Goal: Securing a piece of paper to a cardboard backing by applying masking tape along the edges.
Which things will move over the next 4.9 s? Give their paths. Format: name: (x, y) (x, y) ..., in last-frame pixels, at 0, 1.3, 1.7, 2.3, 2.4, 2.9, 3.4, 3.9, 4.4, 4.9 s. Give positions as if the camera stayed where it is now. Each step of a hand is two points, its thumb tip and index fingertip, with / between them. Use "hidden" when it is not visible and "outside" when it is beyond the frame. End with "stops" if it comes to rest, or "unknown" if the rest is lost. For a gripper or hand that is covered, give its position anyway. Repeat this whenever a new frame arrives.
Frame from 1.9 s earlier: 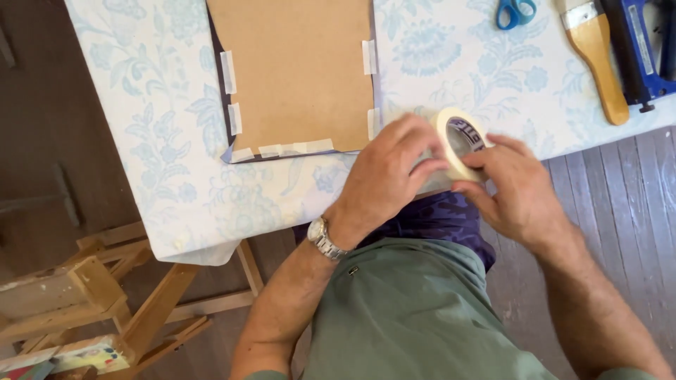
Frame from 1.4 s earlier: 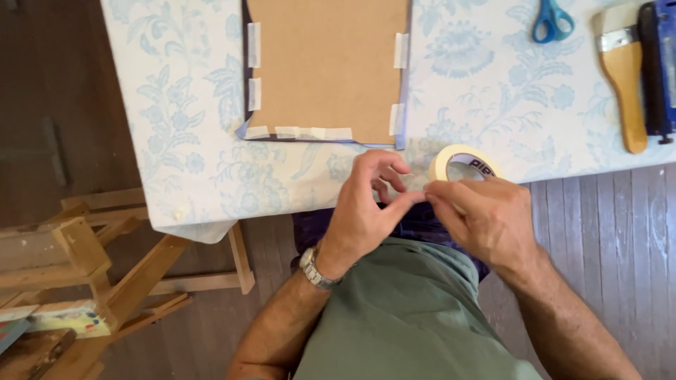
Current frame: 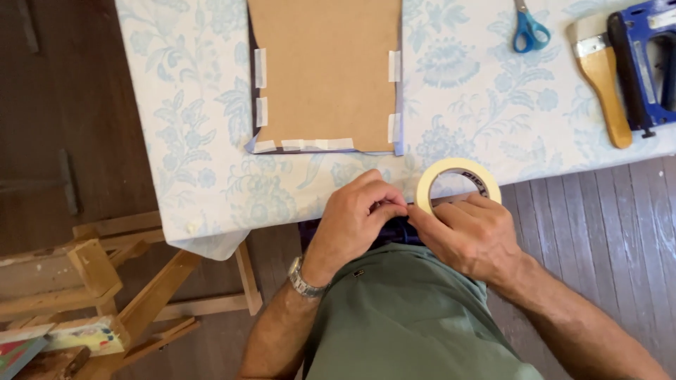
roll of masking tape: (457, 194) (508, 116) stops
strip of masking tape: (410, 206) (357, 191) (433, 179) hidden hidden hidden (393, 124) (415, 137) (381, 166) (379, 159)
left hand: (409, 206)/(401, 206) (360, 190)/(352, 163) (355, 178)/(338, 146) (345, 172)/(343, 142) (346, 172)/(343, 141) (345, 170)/(342, 139) (354, 142)/(352, 154) (349, 144)/(356, 148) (358, 135)/(356, 149) (358, 138)/(356, 150)
right hand: (422, 219)/(410, 215) (398, 196)/(407, 175) (419, 161)/(417, 163) (388, 129)/(400, 102) (386, 132)/(397, 103) (393, 104)/(405, 72) (396, 167)/(404, 133) (411, 180)/(419, 144) (393, 193)/(391, 168) (392, 199)/(391, 159)

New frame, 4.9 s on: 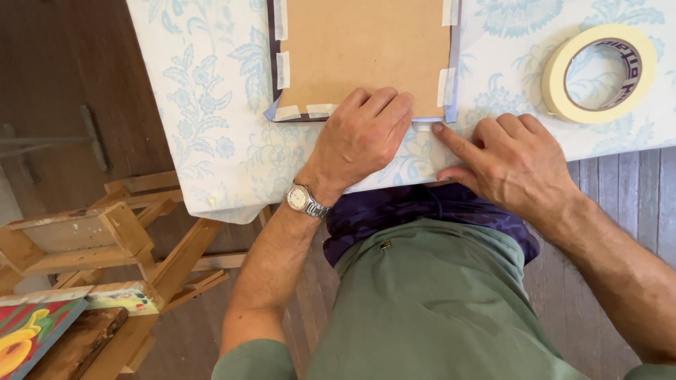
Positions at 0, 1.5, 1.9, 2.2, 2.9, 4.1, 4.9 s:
strip of masking tape: (425, 127) (440, 127) (431, 123) (433, 119) (439, 122) (430, 120) (434, 120)
left hand: (404, 103)/(400, 118) (406, 122)/(425, 122) (409, 119)/(419, 123) (408, 122)/(412, 126) (414, 112)/(412, 128) (423, 109)/(416, 115) (433, 111)/(420, 112)
right hand: (437, 175)/(439, 126) (466, 135)/(453, 128) (455, 124)/(439, 120) (455, 121)/(445, 118) (461, 128)/(453, 116) (441, 115)/(445, 114) (446, 114)/(448, 118)

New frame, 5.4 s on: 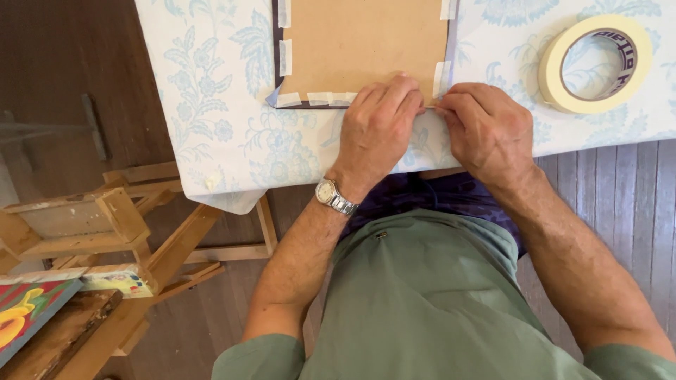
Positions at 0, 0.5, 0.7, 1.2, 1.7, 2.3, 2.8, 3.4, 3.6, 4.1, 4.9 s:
left hand: (425, 97)/(414, 103) (405, 89)/(411, 112) (412, 89)/(414, 111) (408, 95)/(410, 115) (399, 96)/(406, 117) (399, 90)/(407, 117) (400, 93)/(408, 115) (401, 92)/(408, 113) (400, 93)/(408, 112) (419, 98)/(410, 107) (423, 92)/(411, 100)
right hand: (445, 99)/(445, 103) (463, 114)/(463, 84) (469, 104)/(439, 96) (461, 95)/(435, 103) (462, 117)/(460, 97) (451, 96)/(469, 96) (469, 97)/(441, 99) (451, 99)/(431, 104) (446, 109)/(436, 106) (440, 102)/(439, 101) (441, 98)/(450, 97)

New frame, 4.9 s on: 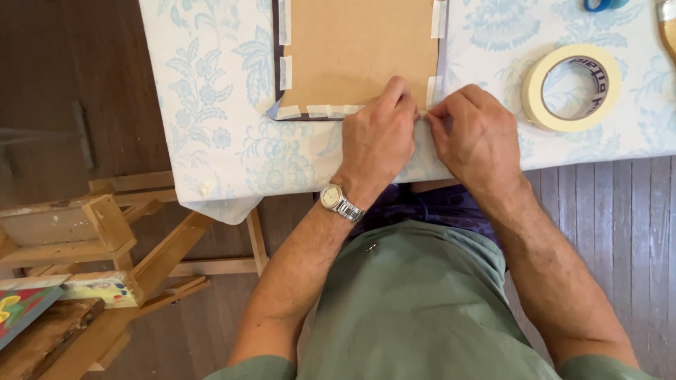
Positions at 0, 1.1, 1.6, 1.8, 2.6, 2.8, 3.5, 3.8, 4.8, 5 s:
roll of masking tape: (571, 88) (571, 88) (571, 88) (571, 88) (571, 88) (571, 88) (530, 116) (546, 130) (584, 90) (584, 90)
strip of masking tape: hidden hidden hidden hidden hidden hidden hidden (491, 145) (392, 122) (393, 116)
left hand: (417, 108)/(406, 115) (417, 109)/(409, 111) (414, 102)/(403, 105) (410, 102)/(404, 86) (381, 89)/(395, 73) (391, 84)/(398, 70) (511, 128)/(505, 114) (480, 133)/(470, 138) (387, 118)/(375, 106) (383, 115)/(376, 108)
right hand: (434, 115)/(442, 114) (440, 108)/(445, 110) (430, 104)/(440, 114) (431, 107)/(453, 105) (481, 69)/(518, 66) (555, 127)/(584, 90) (511, 159)/(533, 130) (503, 149)/(501, 149) (405, 134)/(419, 118) (408, 116)/(414, 118)

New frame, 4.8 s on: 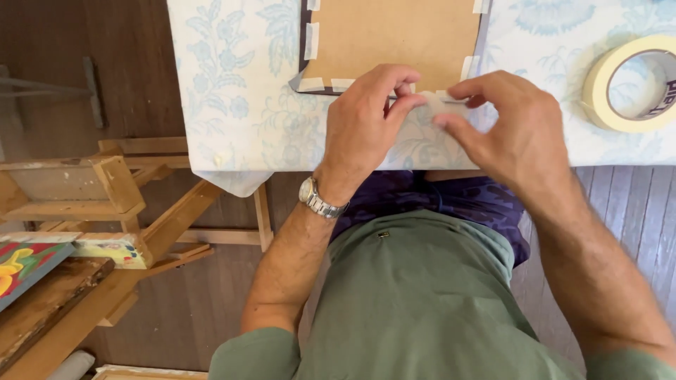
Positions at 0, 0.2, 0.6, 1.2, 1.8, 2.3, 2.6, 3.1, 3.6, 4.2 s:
left hand: (424, 96)/(414, 81) (419, 93)/(414, 84) (423, 97)/(407, 100) (423, 97)/(409, 97) (420, 91)/(408, 89) (415, 85)/(405, 86) (418, 86)/(402, 80) (373, 47)/(377, 44) (376, 46)/(371, 42) (388, 49)/(378, 35)
right hand: (441, 115)/(457, 99) (445, 97)/(452, 99) (436, 97)/(458, 100) (436, 97)/(462, 100) (434, 92)/(462, 93) (429, 91)/(471, 89) (434, 87)/(475, 73) (414, 109)/(448, 61) (409, 108)/(445, 67) (600, 124)/(638, 96)

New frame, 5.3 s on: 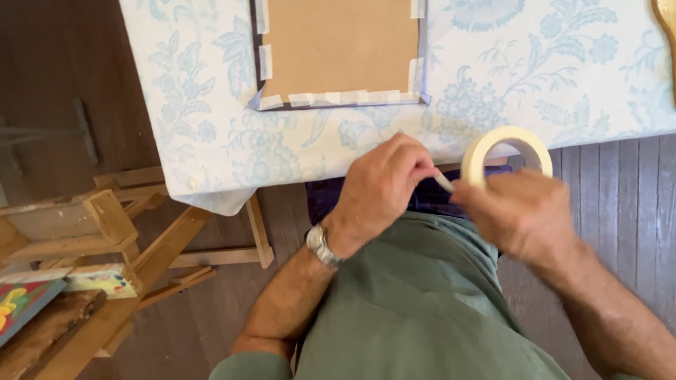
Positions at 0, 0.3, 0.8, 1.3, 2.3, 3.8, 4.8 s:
roll of masking tape: (507, 169) (492, 214) (546, 73) stops
cardboard backing wrapped in dark paper: (340, 38) (340, 38) (340, 38) (340, 38) (338, 48) (386, 41) outside
strip of masking tape: (444, 182) (316, 113) (396, 136) (338, 143) (282, 61) (366, 73) outside
left hand: (438, 166)/(425, 170) (309, 108)/(305, 111) (395, 144)/(374, 90) (335, 148)/(302, 103) (255, 107)/(252, 115) (326, 127)/(322, 130) outside
right hand: (451, 191)/(463, 191) (474, 228)/(446, 233) (423, 161)/(431, 114) (372, 162)/(375, 119) (316, 118)/(291, 63) (372, 130)/(375, 75) outside

